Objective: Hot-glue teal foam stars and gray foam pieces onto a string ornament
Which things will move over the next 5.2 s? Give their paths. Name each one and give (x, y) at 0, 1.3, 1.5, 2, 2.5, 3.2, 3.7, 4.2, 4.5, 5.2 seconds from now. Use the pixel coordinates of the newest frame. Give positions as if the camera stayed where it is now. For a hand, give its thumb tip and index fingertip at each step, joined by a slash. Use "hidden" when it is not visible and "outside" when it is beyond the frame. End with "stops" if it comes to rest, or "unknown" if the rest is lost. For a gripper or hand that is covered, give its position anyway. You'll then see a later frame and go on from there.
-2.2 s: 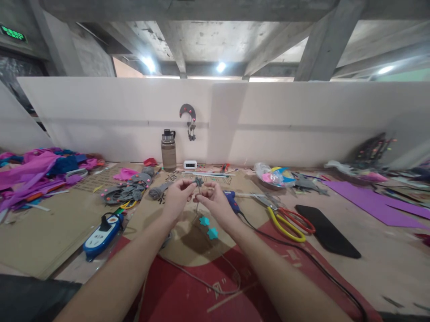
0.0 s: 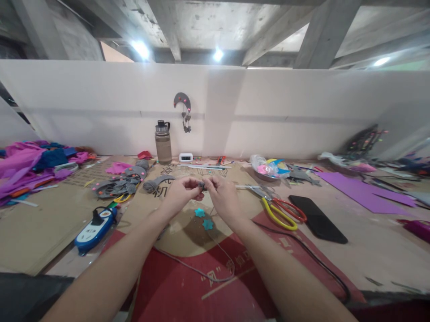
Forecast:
string ornament with gray and teal foam stars: (202, 185) (198, 182) (199, 182) (201, 183) (202, 184) (200, 185) (199, 185) (201, 185) (199, 184) (194, 176)
left hand: (205, 187)/(203, 186) (199, 182)/(198, 184) (200, 183)/(200, 184) (203, 187)/(204, 185) (202, 186)/(203, 188) (199, 182)/(199, 185) (199, 183)/(198, 186) (201, 185)/(199, 185) (199, 184)/(196, 185) (193, 179)/(192, 177)
right hand: (205, 178)/(204, 186) (201, 184)/(202, 192) (202, 184)/(204, 192) (205, 185)/(206, 185) (204, 186)/(207, 188) (202, 186)/(205, 187) (201, 186)/(203, 187) (202, 187)/(205, 188) (201, 187)/(203, 186) (196, 191)/(195, 195)

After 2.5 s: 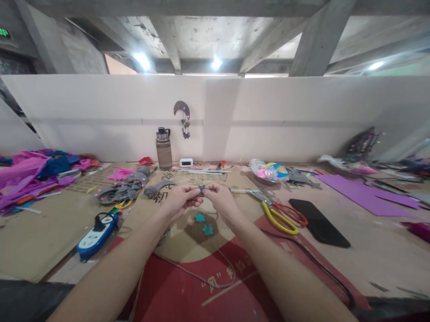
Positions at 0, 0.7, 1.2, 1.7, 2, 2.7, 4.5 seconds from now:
string ornament with gray and teal foam stars: (202, 189) (199, 190) (199, 190) (201, 190) (198, 189) (194, 182) (184, 182)
left hand: (201, 191)/(202, 193) (199, 187)/(199, 190) (199, 188)/(197, 191) (201, 190)/(198, 190) (198, 189)/(196, 190) (193, 184)/(192, 182) (184, 181)/(183, 184)
right hand: (204, 191)/(207, 193) (201, 191)/(204, 192) (200, 191)/(203, 192) (202, 192)/(205, 193) (200, 192)/(203, 191) (196, 196)/(195, 199) (270, 208)/(274, 204)

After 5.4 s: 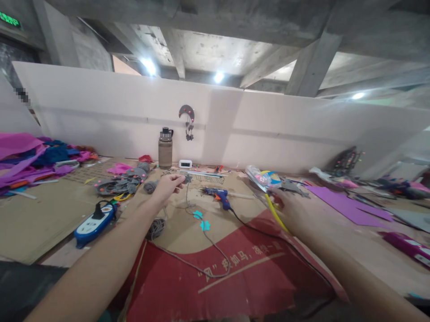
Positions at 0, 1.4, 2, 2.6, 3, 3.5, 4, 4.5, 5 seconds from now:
blue hot glue gun: (220, 195) (220, 195) (220, 195) (220, 195) (220, 195) (220, 195) (220, 195) (224, 186) (230, 176)
scissors with yellow and red handles: (272, 204) (222, 201) (221, 201) (220, 201) (220, 202) (209, 223) (214, 223) stops
right hand: (270, 201)/(265, 190) (215, 204)/(209, 202) (214, 202)/(209, 203) (214, 202)/(209, 207) (214, 203)/(209, 208) (216, 227)/(207, 220) (221, 200)/(226, 200) unknown

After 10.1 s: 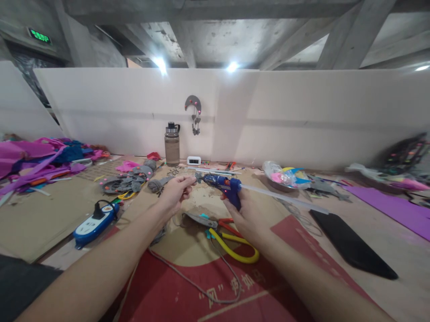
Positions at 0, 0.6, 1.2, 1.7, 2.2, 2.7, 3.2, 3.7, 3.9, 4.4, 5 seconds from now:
blue hot glue gun: (227, 183) (227, 184) (228, 183) (229, 183) (229, 183) (229, 184) (230, 187) (231, 195) (231, 195) (224, 191) (224, 191)
string ornament with gray and teal foam stars: (198, 177) (198, 177) (197, 177) (198, 177) (198, 177) (199, 177) (195, 177) (199, 179) (199, 179) (205, 185) (208, 192)
left hand: (197, 178)/(194, 182) (196, 177)/(194, 181) (196, 177)/(193, 180) (197, 178)/(194, 181) (197, 178)/(194, 182) (197, 178)/(195, 182) (195, 177)/(191, 178) (197, 178)/(195, 179) (199, 178)/(196, 180) (204, 181)/(203, 184) (211, 191)/(207, 193)
right hand: (226, 198)/(224, 191) (226, 198)/(223, 190) (226, 198)/(224, 190) (227, 198)/(224, 189) (226, 198)/(224, 189) (227, 199)/(224, 190) (232, 197)/(230, 194) (236, 198)/(240, 202) (237, 194)/(238, 197) (223, 189)/(219, 186) (211, 194)/(211, 196)

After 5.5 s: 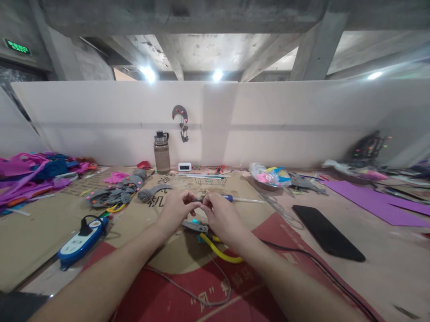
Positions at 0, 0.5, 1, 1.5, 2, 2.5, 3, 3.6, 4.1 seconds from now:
string ornament with gray and teal foam stars: (201, 202) (195, 196) (201, 199) (203, 198) (201, 198) (203, 198) (201, 198) (199, 198) (195, 194)
left hand: (202, 203)/(198, 202) (198, 195)/(193, 197) (202, 196)/(197, 200) (205, 200)/(198, 201) (206, 203)/(199, 202) (207, 203)/(199, 202) (202, 197)/(197, 198) (206, 203)/(201, 200) (201, 198)/(197, 196)
right hand: (202, 204)/(204, 208) (210, 197)/(211, 203) (206, 201)/(204, 198) (205, 203)/(205, 204) (208, 203)/(205, 205) (211, 202)/(208, 205) (208, 200)/(207, 208) (206, 203)/(205, 206) (220, 191)/(219, 202)

